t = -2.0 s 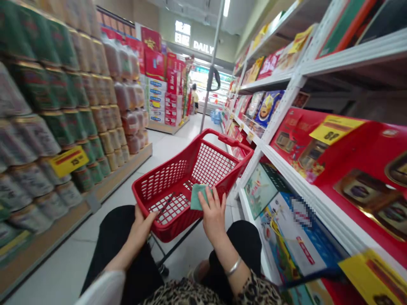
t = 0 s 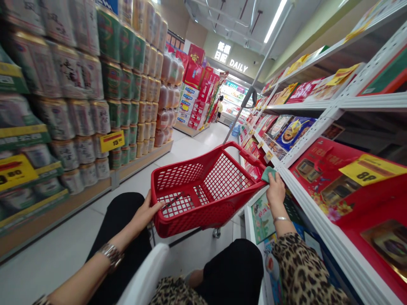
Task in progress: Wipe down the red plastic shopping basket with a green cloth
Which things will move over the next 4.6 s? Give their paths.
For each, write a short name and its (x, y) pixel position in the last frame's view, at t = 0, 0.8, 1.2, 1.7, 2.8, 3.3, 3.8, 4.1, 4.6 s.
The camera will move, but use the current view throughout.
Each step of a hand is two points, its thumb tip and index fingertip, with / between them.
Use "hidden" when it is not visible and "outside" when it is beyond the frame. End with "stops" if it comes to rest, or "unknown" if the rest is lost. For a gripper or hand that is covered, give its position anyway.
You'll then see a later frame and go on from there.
red plastic shopping cart: (205, 188) (206, 188) (206, 190) (209, 191) (205, 190) (205, 189) (205, 189) (208, 188) (223, 186)
green cloth: (268, 175) (236, 194) (209, 206) (171, 222) (265, 184) (228, 200) (205, 207) (221, 198) (235, 221)
left hand: (162, 199)/(155, 188) (162, 199)/(156, 189) (158, 199)/(152, 189) (159, 200)/(156, 190) (158, 197)/(153, 188) (156, 196)/(151, 187) (158, 196)/(154, 191) (171, 207)/(164, 197) (196, 249)/(203, 235)
right hand: (273, 185)/(269, 173) (237, 212)/(234, 192) (211, 224)/(207, 202) (180, 236)/(167, 220) (265, 199)/(264, 182) (229, 217)/(226, 195) (210, 222)/(204, 202) (226, 214)/(221, 193) (242, 234)/(231, 218)

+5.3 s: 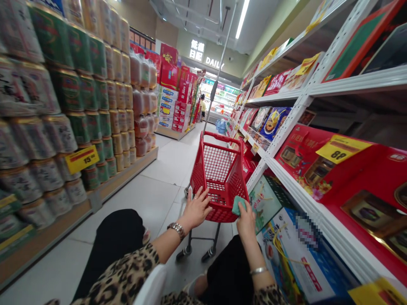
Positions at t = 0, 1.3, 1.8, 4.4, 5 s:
red plastic shopping cart: (219, 180) (225, 177) (224, 171) (217, 165) (217, 165)
green cloth: (240, 206) (253, 206) (254, 198) (234, 176) (211, 170)
left hand: (210, 208)/(212, 200) (203, 151)/(198, 138) (203, 148)/(199, 141) (203, 170)/(194, 168) (201, 168)/(192, 168)
right hand: (244, 219)/(238, 203) (258, 217)/(250, 204) (258, 206)/(251, 196) (236, 183)/(232, 172) (211, 175)/(208, 166)

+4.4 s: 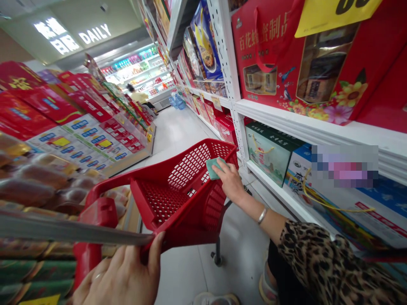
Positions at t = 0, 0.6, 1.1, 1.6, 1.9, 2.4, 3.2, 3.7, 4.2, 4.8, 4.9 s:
green cloth: (214, 169) (170, 218) (205, 178) (224, 155) (224, 156) (192, 197) (219, 162) (221, 161) (194, 202) (176, 236) (182, 231)
left hand: (154, 238)/(136, 255) (151, 237)/(137, 252) (151, 240)/(137, 255) (154, 245)/(139, 260) (152, 246)/(139, 260) (156, 236)/(140, 257) (160, 241)/(144, 259) (158, 241)/(143, 260) (160, 238)/(144, 261) (145, 249)/(139, 274) (139, 258)/(134, 276)
right hand: (223, 175)/(210, 166) (174, 227)/(160, 218) (214, 184)/(200, 177) (234, 163)/(222, 153) (233, 166)/(221, 156) (201, 206)/(184, 196) (230, 170)/(216, 161) (231, 169)/(218, 160) (205, 209)/(188, 201) (185, 243)/(168, 244) (191, 234)/(174, 236)

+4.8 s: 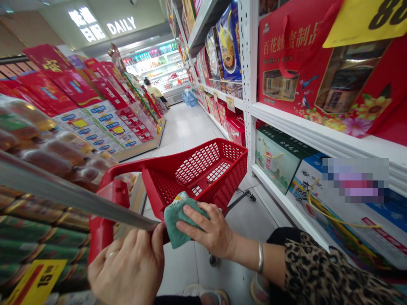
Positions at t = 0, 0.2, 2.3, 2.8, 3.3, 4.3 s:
red plastic shopping cart: (188, 185) (187, 185) hidden hidden (178, 187) (183, 227)
green cloth: (182, 219) (188, 217) (193, 188) (195, 181) (213, 187) (251, 193)
left hand: (155, 226)/(147, 247) (150, 233)/(143, 248) unknown
right hand: (189, 228)/(175, 225) (196, 221)/(180, 220) (206, 198)/(192, 188) (208, 192)/(193, 182) (222, 208)/(206, 185) (271, 214)/(249, 186)

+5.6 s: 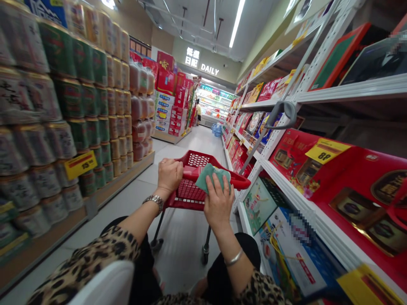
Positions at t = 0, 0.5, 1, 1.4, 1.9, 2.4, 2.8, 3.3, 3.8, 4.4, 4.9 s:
red plastic shopping cart: (198, 180) (202, 179) (197, 176) (196, 177) (198, 181) (203, 183) (205, 187) (213, 186) (218, 183) stops
green cloth: (212, 178) (241, 173) (211, 175) (221, 170) (238, 171) (250, 181) (252, 193) (264, 187) (229, 188) (220, 190) (224, 192)
left hand: (181, 164)/(180, 174) (187, 165)/(186, 174) (189, 166)/(189, 174) (192, 168)/(191, 177) (229, 190)/(228, 177) (211, 183)/(208, 175) (207, 185)/(204, 181) (181, 181)/(178, 184) (196, 198)/(195, 197) (194, 202)/(195, 198) (198, 204)/(197, 202)
right hand: (210, 193)/(205, 177) (241, 179)/(240, 172) (204, 185)/(200, 174) (220, 179)/(217, 168) (238, 179)/(233, 173) (251, 187)/(244, 184) (240, 198)/(235, 188) (254, 190)/(248, 184) (218, 192)/(215, 188) (219, 195)/(209, 189) (214, 197)/(211, 192)

